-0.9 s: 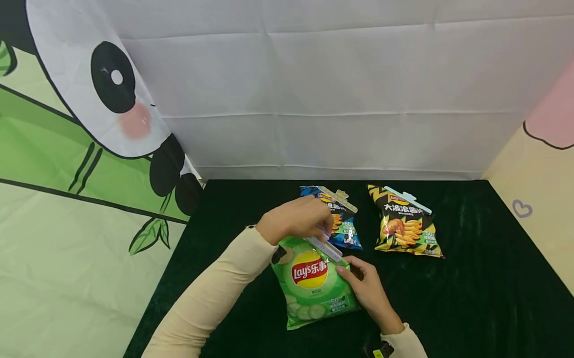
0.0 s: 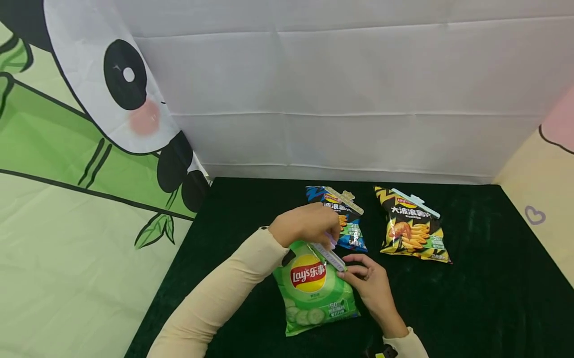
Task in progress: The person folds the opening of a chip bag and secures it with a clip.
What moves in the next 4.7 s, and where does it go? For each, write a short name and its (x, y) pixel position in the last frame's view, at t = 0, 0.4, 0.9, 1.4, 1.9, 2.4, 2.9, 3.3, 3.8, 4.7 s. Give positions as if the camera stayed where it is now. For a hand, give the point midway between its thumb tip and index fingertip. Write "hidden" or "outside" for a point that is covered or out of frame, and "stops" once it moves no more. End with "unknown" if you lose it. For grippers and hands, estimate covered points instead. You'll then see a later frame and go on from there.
green Lay's chip bag: (310, 284) (309, 287) (311, 281) (310, 282) (310, 281) (302, 269) (283, 243) (271, 236) (267, 233) (263, 228)
lavender bag clip: (326, 253) (326, 254) (322, 243) (322, 242) (322, 242) (317, 235) (300, 211) (288, 205) (284, 205) (277, 205)
left hand: (326, 246) (325, 246) (286, 212) (269, 275) (287, 296) (277, 283) (254, 257) (244, 249) (240, 247) (233, 239)
right hand: (332, 264) (330, 266) (331, 266) (330, 265) (330, 265) (323, 258) (305, 241) (291, 239) (282, 244) (275, 250)

